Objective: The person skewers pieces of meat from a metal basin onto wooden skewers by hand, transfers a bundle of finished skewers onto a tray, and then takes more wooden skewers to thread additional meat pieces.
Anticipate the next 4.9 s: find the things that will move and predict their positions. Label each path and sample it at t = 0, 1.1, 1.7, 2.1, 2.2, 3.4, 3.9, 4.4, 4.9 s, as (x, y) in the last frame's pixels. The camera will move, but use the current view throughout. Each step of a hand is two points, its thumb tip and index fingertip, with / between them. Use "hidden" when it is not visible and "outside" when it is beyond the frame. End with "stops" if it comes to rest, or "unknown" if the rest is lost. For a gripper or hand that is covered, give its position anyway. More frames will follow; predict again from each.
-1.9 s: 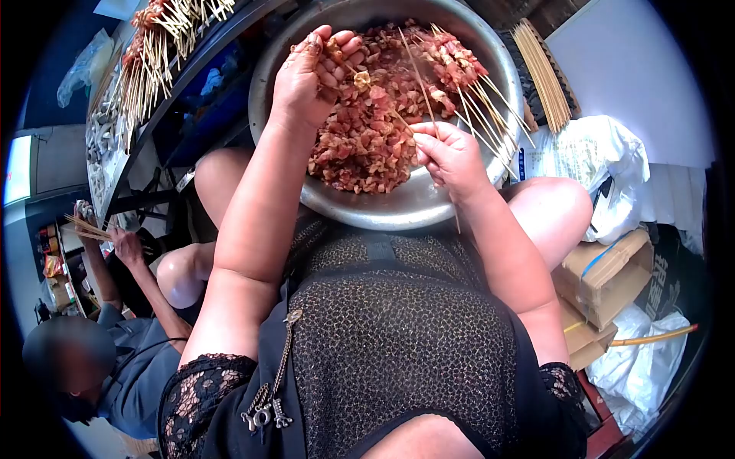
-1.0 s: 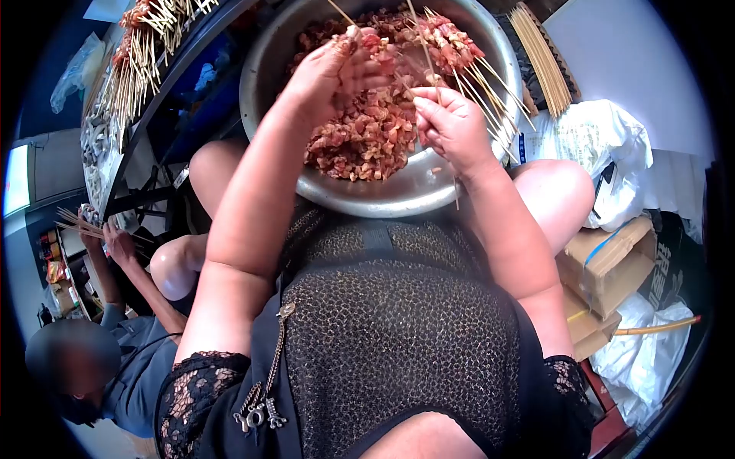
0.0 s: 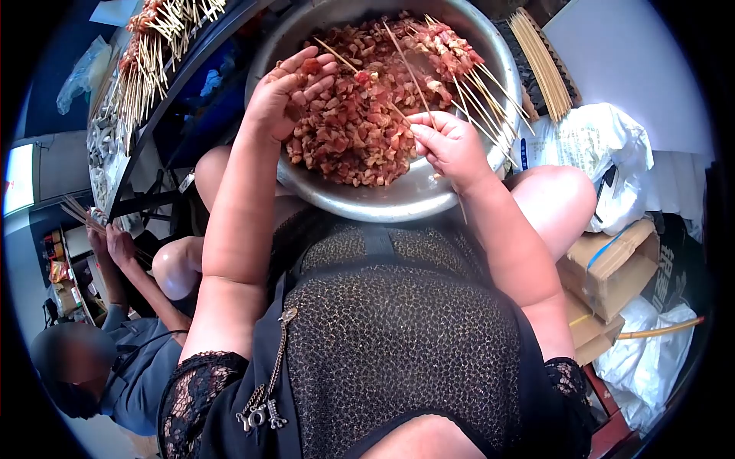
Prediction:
small handful of raw meat pieces: (309, 68) (308, 53) (318, 73) (339, 70) (332, 67) (303, 53) (301, 55) (310, 54) (313, 50)
left hand: (305, 66)/(317, 52) (304, 49)/(310, 35) (325, 67)/(329, 56) (342, 62)/(353, 55) (333, 58)/(342, 49) (297, 51)/(300, 39) (297, 46)/(298, 36) (306, 46)/(308, 37) (305, 44)/(324, 39)

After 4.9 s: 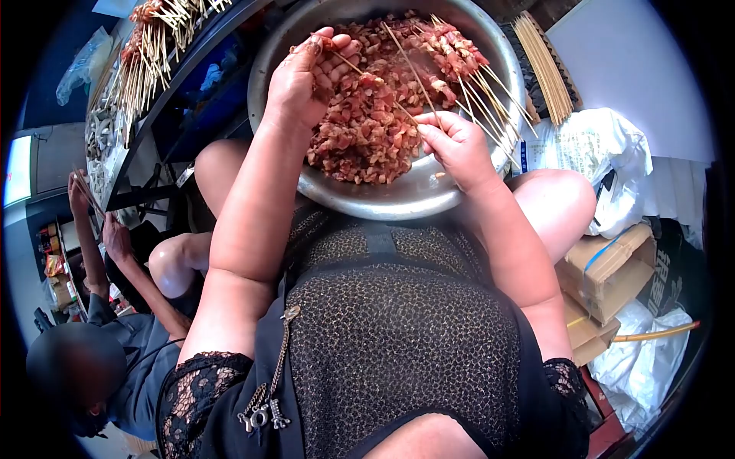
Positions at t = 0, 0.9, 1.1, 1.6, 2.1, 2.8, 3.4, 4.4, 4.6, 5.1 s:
wooden skewer with meat: (379, 88) (411, 61) (416, 63) (431, 73) (426, 78) (418, 86) (417, 105) (389, 136) (392, 139) (389, 142)
wooden skewer: (436, 116) (461, 112) (464, 112) (473, 119) (473, 126) (473, 137) (473, 157) (447, 184) (452, 184) (445, 184)
small handful of raw meat pieces: hidden hidden hidden hidden hidden hidden hidden (328, 91) (331, 90) (342, 96)
left hand: (313, 38)/(331, 34) (365, 111)/(367, 104) (384, 112)/(383, 103) (420, 127)/(415, 128) (378, 112)/(385, 100) (297, 145)/(308, 135) (349, 132)/(347, 129) (318, 82)/(341, 76) (324, 80)/(346, 74) (335, 92)/(360, 85)
right hand: (424, 130)/(416, 124) (444, 111)/(435, 106) (446, 108)/(438, 100) (455, 111)/(446, 105) unknown

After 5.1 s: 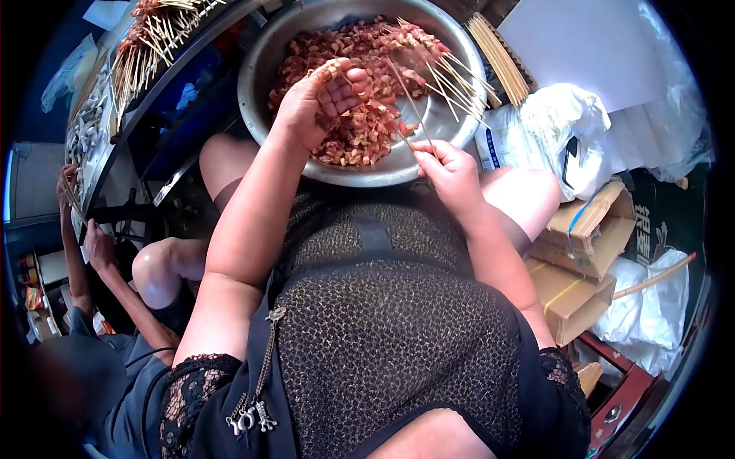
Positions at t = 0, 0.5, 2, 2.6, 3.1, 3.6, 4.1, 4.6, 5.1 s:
wooden skewer with meat: (377, 108) (373, 103) (392, 85) (391, 82) (388, 83) (391, 84) (389, 86) (362, 102) (359, 104)
wooden skewer: (430, 141) (418, 131) (437, 126) (437, 125) (435, 124) (437, 128) (437, 128) (421, 136) (419, 138)
small handful of raw meat pieces: hidden hidden hidden hidden hidden hidden (312, 86) (302, 60) (299, 57)
left hand: (329, 66)/(348, 63) (335, 63)/(359, 63) (294, 124)/(305, 118) (315, 95)/(315, 90) (314, 98)/(318, 87) (307, 112)/(299, 106) (320, 76)/(331, 64) (293, 54)/(312, 48) (291, 50)/(311, 47)
right hand: (421, 156)/(413, 149) (411, 148)/(403, 139) (424, 133)/(417, 125) (424, 132)/(418, 125) (422, 132)/(417, 124) (425, 133)/(417, 124) (424, 132)/(417, 124) (411, 150)/(401, 141) (411, 155)/(402, 144)

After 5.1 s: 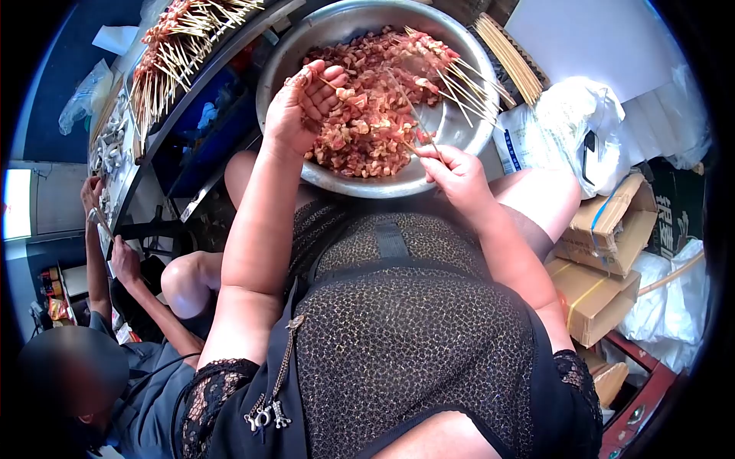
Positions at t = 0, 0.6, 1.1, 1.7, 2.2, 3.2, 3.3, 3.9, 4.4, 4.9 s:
wooden skewer with meat: (373, 118) (382, 118) (382, 115) (389, 91) (381, 86) (366, 114) (366, 114) (430, 53) (447, 55) (447, 55)
wooden skewer: (434, 147) (434, 151) (435, 146) (451, 127) (436, 123) (409, 137) (410, 136) (480, 88) (420, 47) (408, 62)
small handful of raw meat pieces: (311, 76) (327, 73) (335, 72) (357, 60) hidden hidden hidden hidden hidden hidden
left hand: (302, 70)/(322, 65) (319, 66)/(333, 67) (321, 63)/(343, 57) (364, 75)/(370, 77) (372, 85)/(378, 73) (346, 73)/(364, 71) (345, 72)/(364, 72) (335, 83)/(339, 72) (342, 101)/(346, 87) (341, 109)/(348, 101)
right hand: (428, 164)/(418, 154) (425, 164)/(417, 155) (424, 160)/(416, 151) (435, 130)/(428, 122) (418, 124)/(409, 119) (402, 150)/(396, 144) (401, 147)/(394, 141) (464, 89)/(460, 80) (421, 60)/(414, 71) (426, 80)/(417, 83)

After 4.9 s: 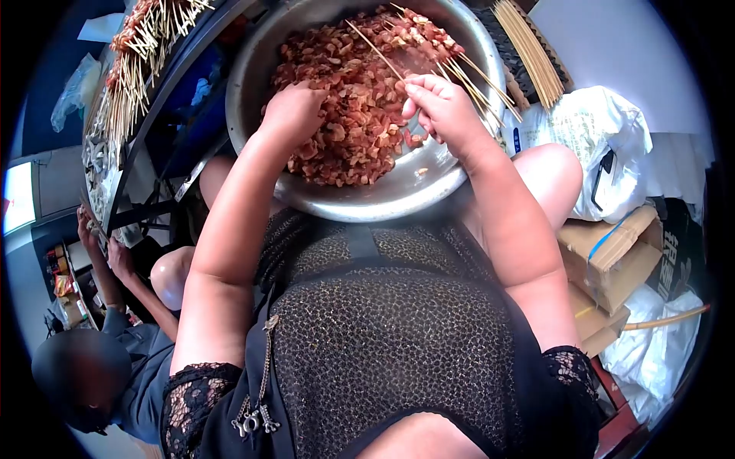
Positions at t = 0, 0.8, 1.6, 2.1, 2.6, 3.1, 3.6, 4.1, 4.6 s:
wooden skewer: (388, 63) (377, 78) (365, 96) (373, 99) (371, 99) (355, 101) (357, 100) (358, 101) (364, 101)
small handful of raw meat pieces: hidden hidden (297, 77) (296, 102) (292, 88) (287, 72) (293, 65) (298, 68) (314, 69)
left hand: (313, 113)/(323, 102) (338, 129)/(330, 119) (290, 80)/(294, 64) (307, 117)/(309, 103) (315, 109)/(313, 100) (282, 70)/(294, 62) (289, 66)/(301, 57) (294, 68)/(304, 58) (313, 68)/(328, 59)
right hand: (409, 88)/(399, 89) (404, 104)/(396, 103) (396, 118)/(388, 110) (406, 123)/(394, 115) (405, 123)/(395, 114) (392, 128)/(380, 116) (400, 127)/(388, 114) (397, 128)/(387, 116) (393, 126)/(386, 114)

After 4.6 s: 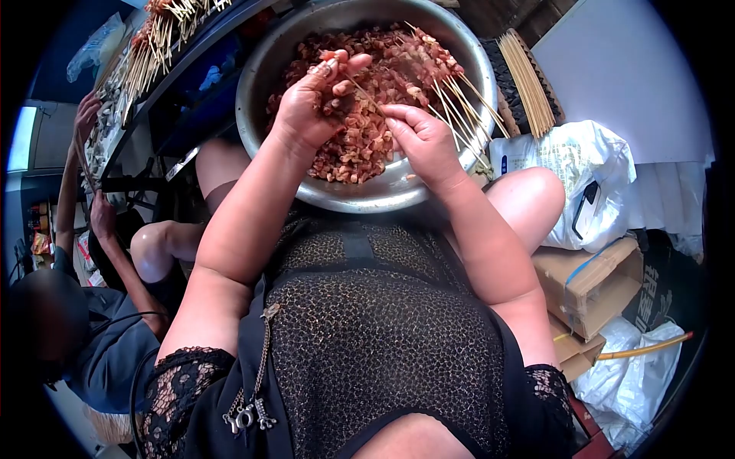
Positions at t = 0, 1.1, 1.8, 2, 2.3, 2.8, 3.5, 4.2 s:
small handful of raw meat pieces: (330, 61) (315, 55) (308, 88) (302, 84) (303, 74) (303, 75) (307, 66) (312, 90)
left hand: (329, 60)/(343, 54) (312, 52)/(325, 45) (293, 61)/(326, 55) (307, 79)/(308, 53) (296, 76)/(290, 52) (305, 67)/(309, 56) (301, 59)/(299, 50) (289, 64)/(323, 61)
right hand: (390, 124)/(385, 113) (392, 128)/(385, 119) (403, 126)/(394, 118) (405, 130)/(396, 122) (402, 138)/(393, 131) (401, 135)/(394, 127) (390, 135)/(383, 126) (401, 128)/(393, 119)

